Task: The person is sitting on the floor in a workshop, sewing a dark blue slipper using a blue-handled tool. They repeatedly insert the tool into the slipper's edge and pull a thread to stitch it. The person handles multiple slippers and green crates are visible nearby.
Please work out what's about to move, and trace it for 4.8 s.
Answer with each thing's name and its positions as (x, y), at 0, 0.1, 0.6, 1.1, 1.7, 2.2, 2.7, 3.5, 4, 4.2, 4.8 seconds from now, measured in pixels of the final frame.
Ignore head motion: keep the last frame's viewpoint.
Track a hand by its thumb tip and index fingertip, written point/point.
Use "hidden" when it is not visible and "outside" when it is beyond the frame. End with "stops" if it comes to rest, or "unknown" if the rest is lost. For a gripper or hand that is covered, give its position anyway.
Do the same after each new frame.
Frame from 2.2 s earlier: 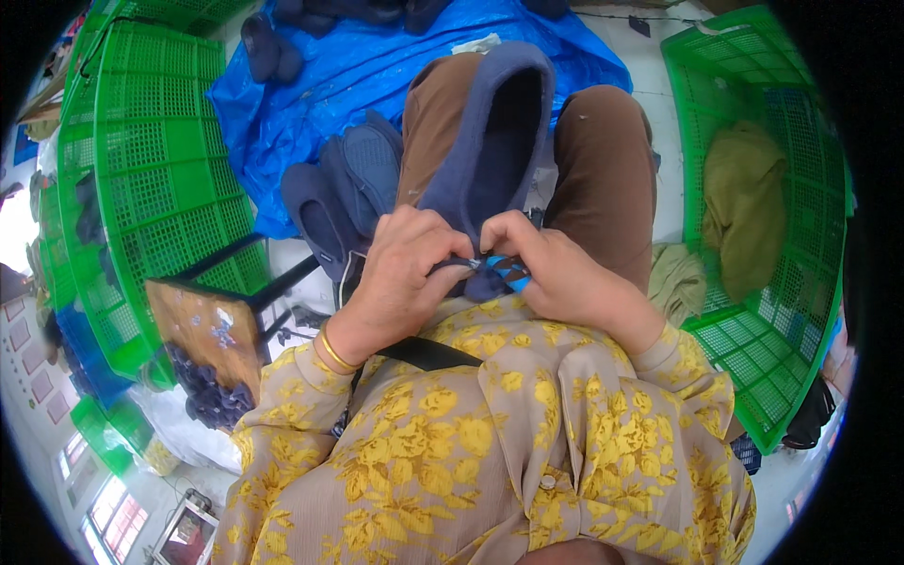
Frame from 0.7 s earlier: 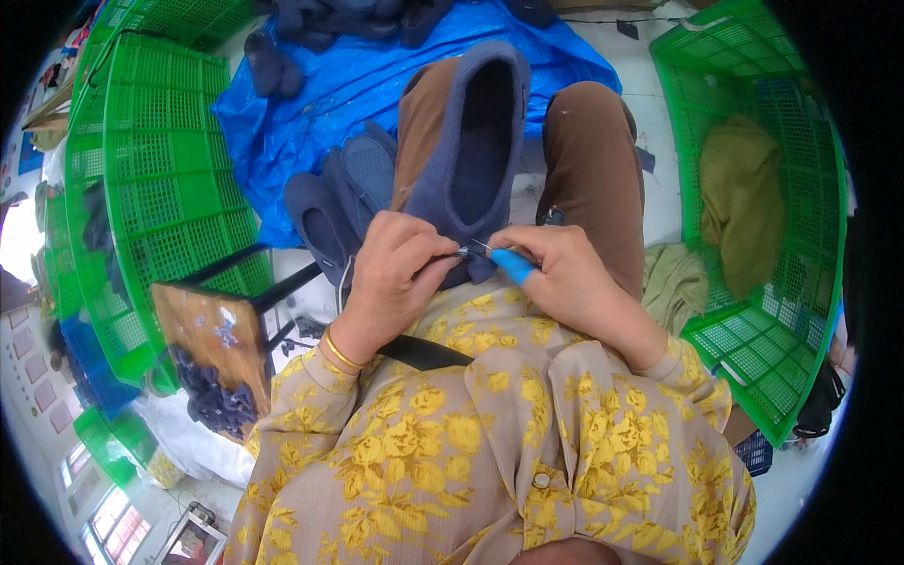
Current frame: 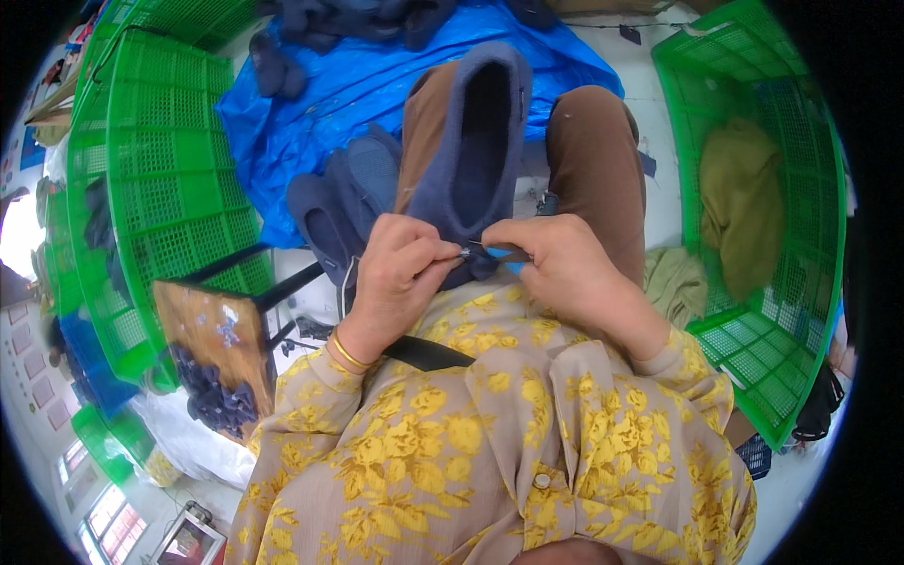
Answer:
black thread snips: (531, 234) (528, 235) (508, 226) (494, 226) (510, 221) (500, 218) (625, 195) (535, 238) (508, 243) (513, 245) (523, 234)
sewing needle with thread: (476, 243) (475, 242) (466, 237) (451, 234) hidden hidden (517, 235) (482, 252) (477, 249) (475, 248) (469, 245)
right hand: (518, 256)/(492, 243) (518, 254)/(490, 240) (498, 245)/(478, 233) (480, 246)/(460, 215) (489, 239)/(462, 227) (491, 232)/(468, 215) (533, 201)/(526, 191) (519, 275)/(495, 254) (498, 268)/(492, 250) (502, 269)/(493, 249) (502, 262)/(484, 245)

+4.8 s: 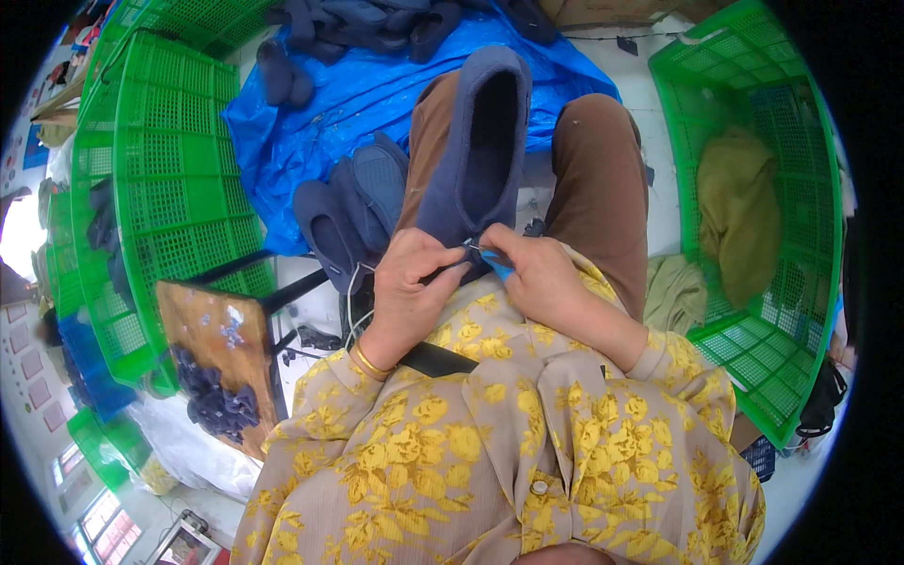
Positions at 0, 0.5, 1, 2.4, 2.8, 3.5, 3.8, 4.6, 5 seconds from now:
dark blue slipper with bow: (477, 158) (479, 160) (479, 159) (497, 150) (523, 155) (557, 197) (541, 202) (542, 207) (538, 200)
black thread snips: (528, 237) (536, 239) (530, 229) (541, 209) (569, 217) (623, 255) (620, 268) (645, 301) (659, 308)
left hand: (460, 269)/(459, 256) (463, 275)/(462, 256) (466, 275)/(471, 257) (463, 257)/(467, 247) (471, 215)/(498, 207) (563, 187)/(551, 188) (585, 131)/(534, 159) (577, 141)/(552, 163) (562, 127)/(553, 149)
right hand: (508, 265)/(490, 248) (514, 273)/(495, 256) (499, 267)/(494, 238) (491, 208)/(487, 199) (532, 215)/(522, 209) (600, 244)/(594, 237) (595, 256)/(593, 246) (622, 292)/(621, 280) (639, 295)/(638, 286)

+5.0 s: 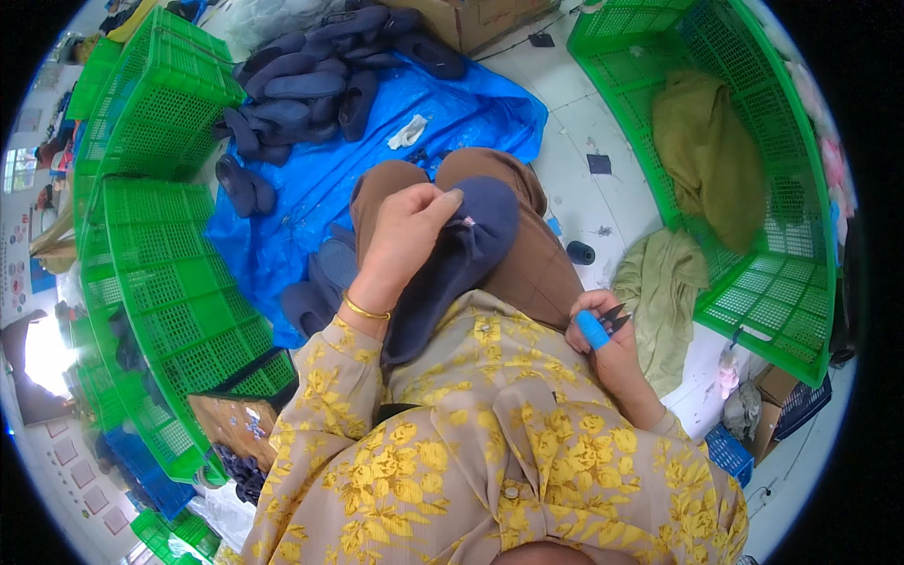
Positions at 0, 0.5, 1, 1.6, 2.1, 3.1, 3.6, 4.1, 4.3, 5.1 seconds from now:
dark blue slipper with bow: (449, 268) (462, 269) (470, 261) (481, 263) (486, 265) (477, 271) stops
black thread snips: (606, 323) (613, 301) (585, 220) (570, 276) (593, 274) (559, 266) (548, 264) (554, 251) stops
left hand: (451, 191)/(450, 215) (473, 206)/(471, 219) (477, 200)/(461, 219) (502, 195)/(473, 219) (495, 186)/(479, 204) (478, 227)/(479, 221) stops
right hand: (581, 317)/(577, 309) (583, 303)/(591, 292) (556, 216)/(583, 239) (525, 286)/(565, 294) (558, 278)/(587, 292) (525, 275)/(521, 267) (515, 266)/(509, 265) (518, 270)/(505, 256) (524, 275)/(504, 253) (524, 276)/(506, 252)

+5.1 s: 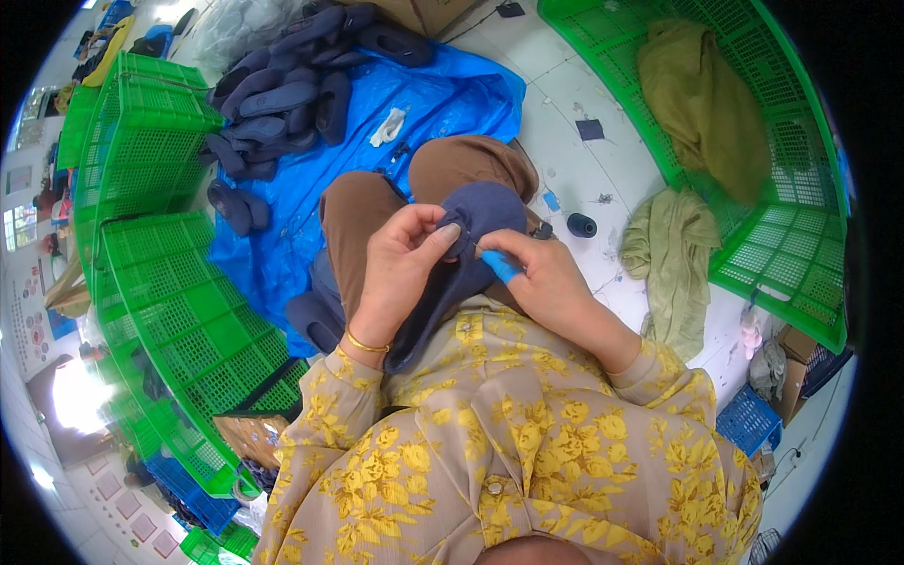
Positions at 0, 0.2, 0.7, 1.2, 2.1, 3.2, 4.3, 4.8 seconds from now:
dark blue slipper with bow: (452, 275) (452, 275) (451, 274) (448, 280) (462, 267) (456, 279) (464, 265) (471, 263)
black thread snips: (534, 242) (534, 241) (526, 242) (503, 232) (705, 288) (516, 233) (567, 199) (701, 242)
sewing needle with thread: (473, 244) (473, 244) (470, 239) (455, 229) hidden (460, 243) hidden hidden
left hand: (455, 229)/(452, 217) (454, 228)/(452, 216) (451, 226)/(452, 215) (451, 228)/(452, 211) (460, 220)/(451, 219) (453, 256)/(455, 253) (458, 236)/(433, 239) (459, 235)/(441, 228)
right hand: (507, 269)/(484, 246) (509, 269)/(484, 246) (502, 267)/(486, 241) (479, 250)/(470, 220) (617, 281)/(621, 273) (505, 257)/(472, 237) (542, 192)/(536, 189) (688, 230)/(671, 222)

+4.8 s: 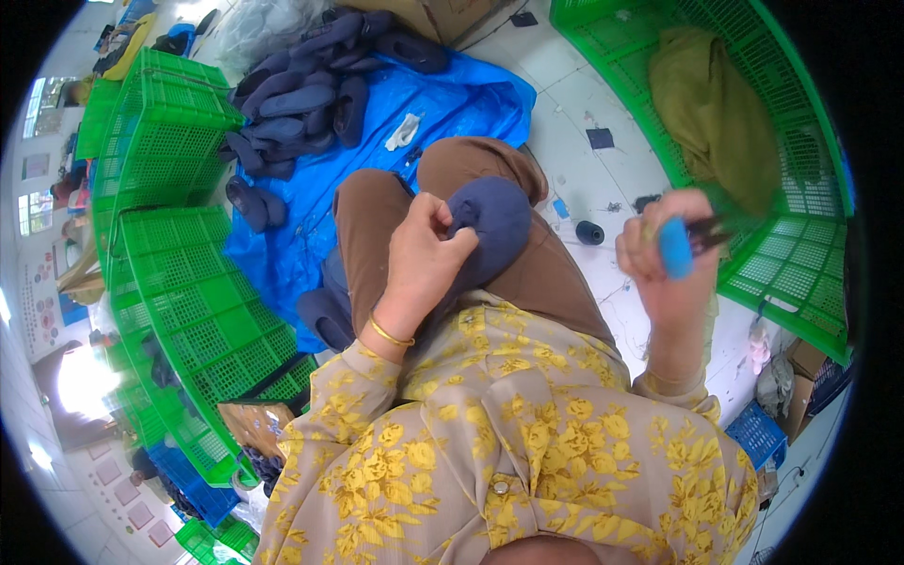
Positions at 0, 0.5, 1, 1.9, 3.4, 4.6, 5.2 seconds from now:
dark blue slipper with bow: (472, 260) (474, 247) (456, 269) (464, 245) (460, 252) (445, 275) (452, 279)
black thread snips: (689, 233) (501, 406) (517, 233) (538, 197) (567, 204) (525, 244) (538, 276)
left hand: (461, 233)/(444, 225) (474, 249)/(461, 248) (454, 258)/(454, 254) (465, 245)/(468, 245) (451, 221)/(448, 220) (455, 225)/(454, 212) (419, 268)/(416, 253)
right hand: (675, 221)/(658, 214) (515, 435)/(454, 433) (511, 257)/(481, 246) (511, 190)/(505, 184) (527, 225)/(528, 198) (503, 264)/(485, 247) (515, 292)/(509, 278)

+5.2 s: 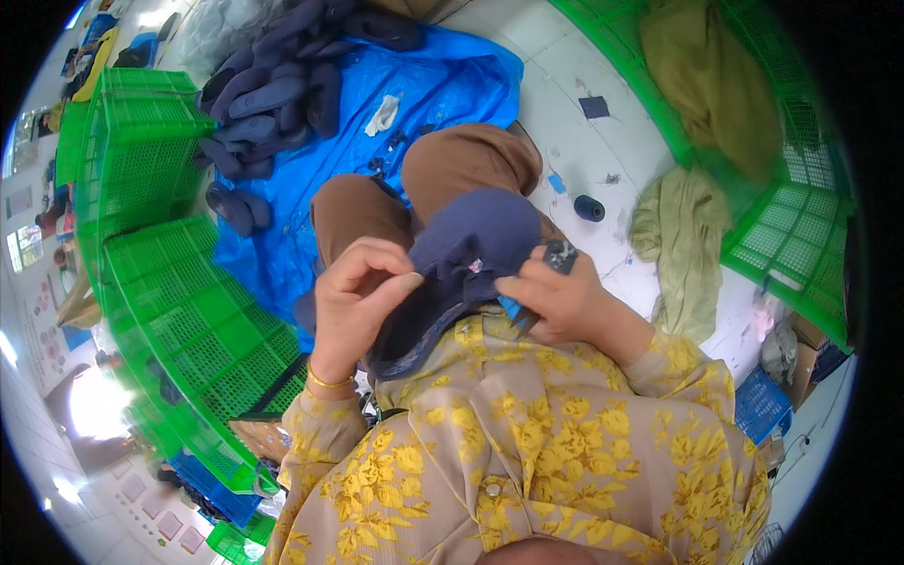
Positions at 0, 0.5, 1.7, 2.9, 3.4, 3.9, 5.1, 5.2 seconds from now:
dark blue slipper with bow: (449, 280) (442, 277) (339, 307) stops
black thread snips: (542, 282) (515, 194) (546, 203) (560, 206) (550, 211) (549, 211) (551, 210) (556, 209)
plain dark blue slipper: (307, 311) (307, 311) (338, 312) (440, 230) (431, 230) (429, 227) (432, 226) (439, 224)
left hand: (412, 285)/(407, 270) (405, 307)/(395, 274) (364, 319)/(351, 324) (294, 378)/(287, 372) (286, 421)/(278, 423) (278, 441)/(276, 443) (284, 469)/(285, 472) (283, 469)/(281, 471)
right hand: (518, 300)/(511, 288) (475, 229)/(470, 197) (519, 198)/(522, 197) (541, 207)/(542, 201) (533, 211)/(533, 204) (526, 209)/(528, 202) (535, 208)/(536, 203) (535, 208)/(536, 203)

